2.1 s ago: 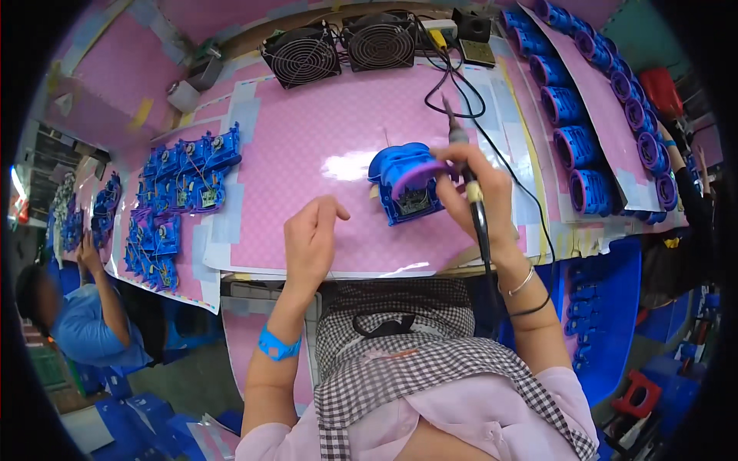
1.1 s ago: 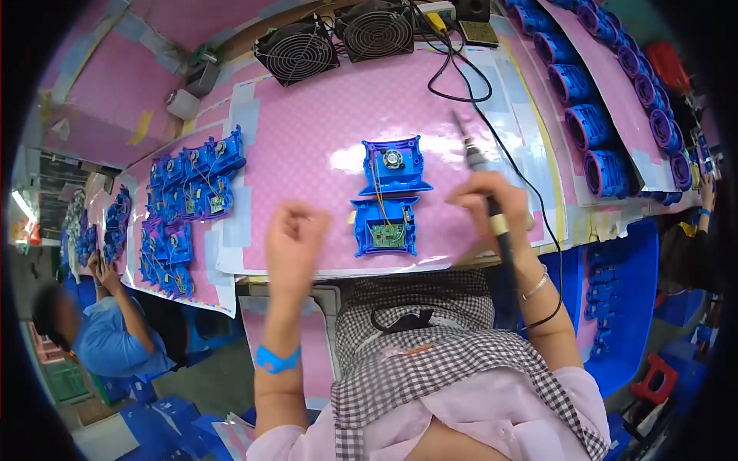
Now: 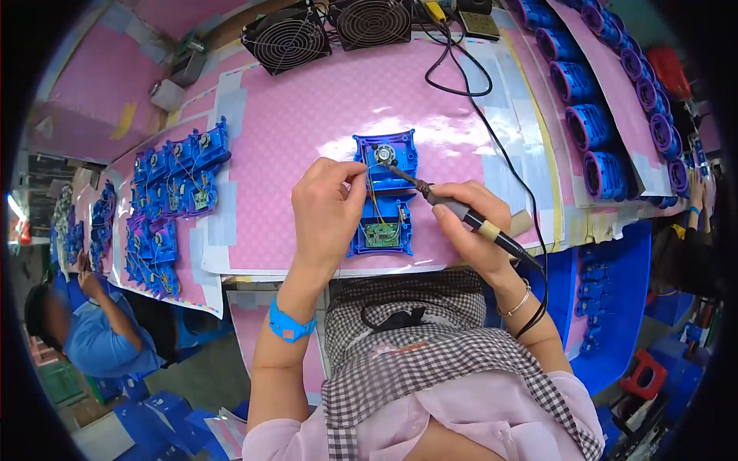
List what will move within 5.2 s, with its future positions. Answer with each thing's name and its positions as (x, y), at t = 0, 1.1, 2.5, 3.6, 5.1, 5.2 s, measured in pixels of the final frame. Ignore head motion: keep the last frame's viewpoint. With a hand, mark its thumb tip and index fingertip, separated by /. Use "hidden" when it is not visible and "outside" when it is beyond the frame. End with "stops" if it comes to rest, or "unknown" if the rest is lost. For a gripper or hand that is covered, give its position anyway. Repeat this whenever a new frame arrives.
soldering iron: (467, 216) (489, 201) (483, 202) (492, 202) (462, 206) (465, 207)
left hand: (360, 177)/(361, 169) (372, 170)/(372, 155) (379, 181)/(378, 175) (380, 180)/(376, 172) (358, 181)/(359, 173) (358, 181)/(359, 173)
right hand: (441, 209)/(439, 190) (455, 192)/(451, 179) (451, 195)/(447, 181) (459, 193)/(456, 181) (427, 201)/(424, 186) (427, 202)/(424, 187)

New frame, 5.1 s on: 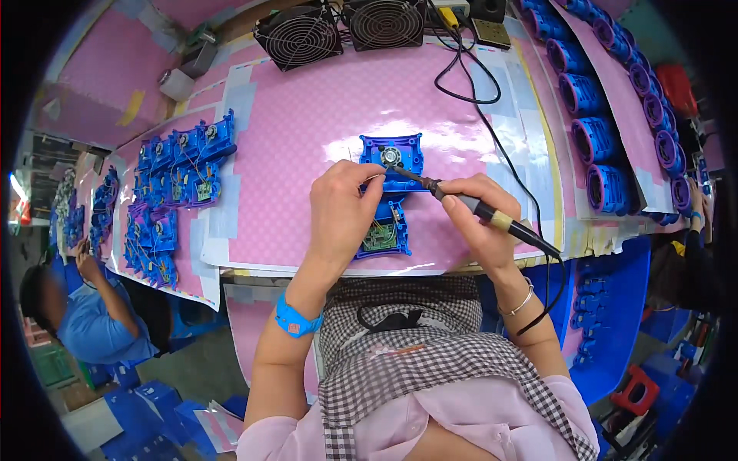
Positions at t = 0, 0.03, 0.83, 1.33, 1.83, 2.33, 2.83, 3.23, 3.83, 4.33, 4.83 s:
soldering iron: (479, 209) (482, 210) (506, 215) (483, 226) (501, 228) (334, 195) (646, 129) (666, 161) (556, 161) (501, 126) (477, 181)
blue housing half with speaker: (392, 161) (392, 161) (392, 161) (392, 161) (392, 161) (308, 143) (299, 92) stops
blue housing half with circuit board: (384, 230) (384, 230) (384, 230) (384, 230) (384, 230) (302, 198) (292, 136) stops
blue housing half with speaker: hidden hidden hidden hidden hidden hidden (688, 182) (679, 173) (526, 107) (453, 142) (438, 151)
blue housing half with circuit board: hidden hidden hidden hidden hidden hidden hidden hidden (518, 133) (427, 197) (418, 209)
left hand: (378, 178)/(379, 170) (378, 178)/(379, 170) (376, 176)/(376, 171) (385, 183)/(375, 185) (387, 185)/(377, 187) (228, 224)/(242, 254) (278, 156)/(284, 142) (265, 180)/(275, 180) (354, 213)/(350, 221) (413, 208)/(395, 207) (396, 239)/(378, 246)
right hand: (445, 202)/(443, 187) (445, 203)/(443, 188) (490, 197)/(491, 182) (452, 210)/(450, 203) (467, 212)/(463, 203) (369, 241)/(373, 212) (598, 90)/(610, 102) (662, 148)/(667, 149) (562, 117)/(571, 128) (480, 140)/(497, 140) (469, 181)/(478, 181)

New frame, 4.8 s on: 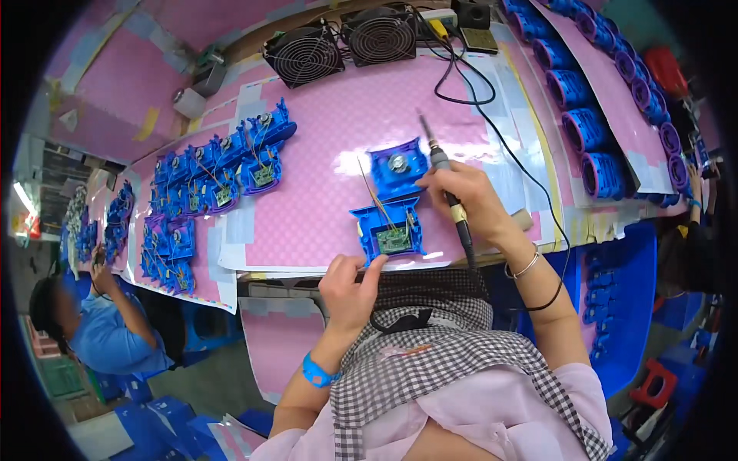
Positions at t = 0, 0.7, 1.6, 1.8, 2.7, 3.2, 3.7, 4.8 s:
soldering iron: (450, 194) (487, 218) (484, 215) (485, 218) (501, 202) stops
left hand: (373, 264)/(356, 273) (369, 199)/(374, 190) (377, 199)/(381, 192) (378, 198)/(381, 192) (398, 195)/(398, 186) (358, 194)/(350, 185) (364, 196)/(360, 203) (381, 188)/(374, 185)
right hand: (442, 195)/(450, 193) (463, 211)/(459, 199) (458, 214)/(456, 194) (457, 216)/(455, 198) (471, 198)/(467, 188) (471, 198)/(467, 187) (480, 195)/(476, 184) (477, 196)/(473, 185)

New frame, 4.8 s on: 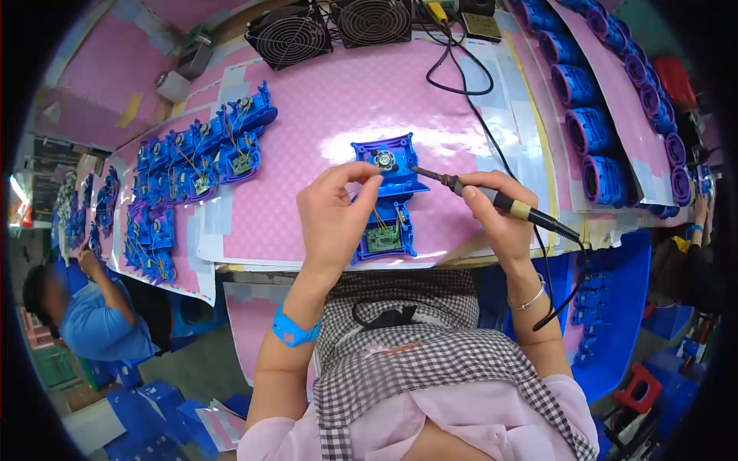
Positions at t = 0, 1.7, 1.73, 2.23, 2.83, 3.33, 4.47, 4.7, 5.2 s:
soldering iron: (498, 199) (509, 206) (509, 206) (514, 206) (501, 210) hidden (532, 203) (621, 177) (617, 151)
blue housing half with speaker: (386, 165) (386, 165) (386, 165) (386, 165) (386, 165) (386, 165) (386, 165) (386, 165) (434, 161)
blue housing half with speaker: hidden hidden hidden hidden hidden hidden hidden (696, 155) (640, 93)
left hand: (366, 175)/(359, 172) (393, 185)/(393, 178) (393, 185)/(393, 178) (396, 186)/(396, 178) (396, 179)/(389, 170) (387, 184)/(385, 177) (405, 175)/(401, 168) (422, 162)/(416, 151) (379, 225)/(360, 224)
right hand: (470, 190)/(467, 177) (477, 196)/(475, 184) (477, 196)/(476, 185) (486, 194)/(482, 179) (478, 196)/(473, 182) unknown

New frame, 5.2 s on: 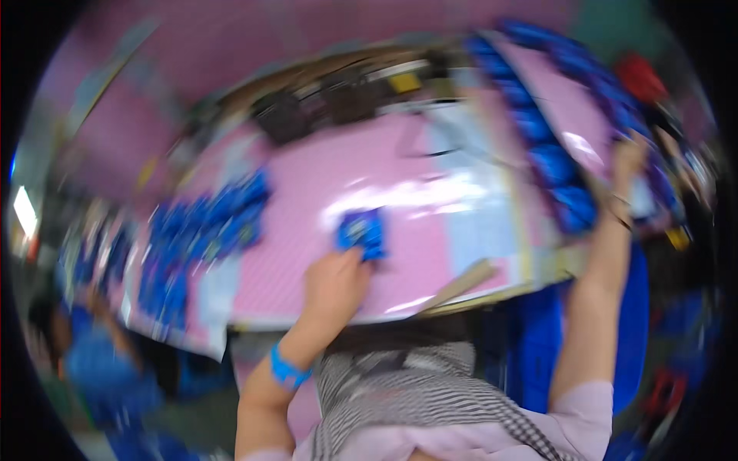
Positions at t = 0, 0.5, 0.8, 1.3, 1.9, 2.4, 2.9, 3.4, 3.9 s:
soldering iron: (511, 162) (506, 144) (375, 211) (364, 204) (357, 225) (395, 233) (384, 248) stops
blue housing half with speaker: (362, 234) (178, 312) stops
blue housing half with speaker: (513, 96) (439, 91) (322, 219) (309, 198) (326, 199) (315, 234) stops
blue housing half with circuit board: hidden hidden (344, 243) (327, 265) (304, 285) (297, 281) stops
left hand: (328, 299)/(313, 302) (191, 333)/(186, 328) (194, 313)/(191, 314) (320, 265)/(310, 276) (294, 289)/(283, 299) (227, 269)/(237, 261) (298, 256)/(298, 249) (302, 249)/(300, 245) (303, 245)/(300, 238)
right hand: (554, 104)/(556, 94) (496, 99)/(493, 88) (386, 212)/(389, 195) (337, 193)/(350, 185) (352, 227)/(342, 219) (380, 231)/(377, 210) (362, 249)/(356, 239) stops

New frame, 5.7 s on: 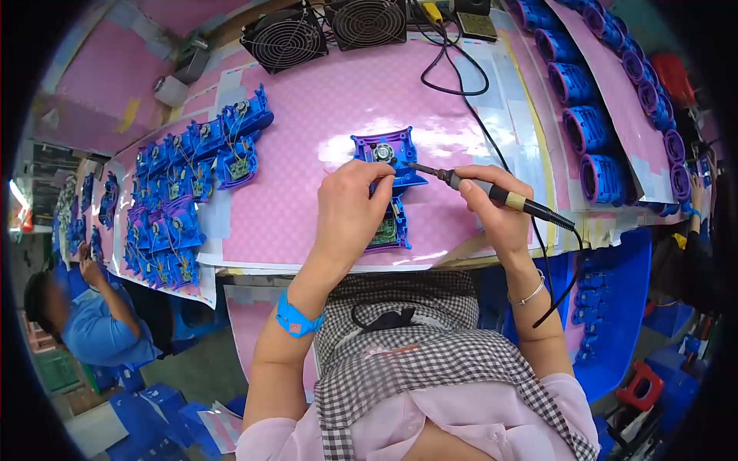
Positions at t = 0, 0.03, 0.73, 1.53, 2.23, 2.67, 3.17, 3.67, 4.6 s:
soldering iron: (494, 192) (494, 193) (501, 195) (510, 198) (481, 197) (478, 191) (494, 198) (664, 99) (630, 112)
blue housing half with speaker: (386, 158) (386, 158) (386, 158) (386, 158) (386, 158) (386, 158) (386, 158) (386, 158) (260, 198)
blue housing half with circuit board: (387, 226) (387, 226) (387, 226) (387, 226) (387, 226) (387, 226) (387, 226) (387, 226) (221, 243)
blue housing with purple rim: hidden hidden hidden hidden hidden hidden hidden (675, 114) (581, 39)
right hand: (463, 184)/(460, 169) (463, 184)/(460, 170) (469, 183)/(464, 167) (479, 184)/(476, 168) (450, 188)/(446, 172) (447, 186)/(442, 170) (456, 190)/(450, 174) (662, 80)/(655, 73) (633, 70)/(645, 69)

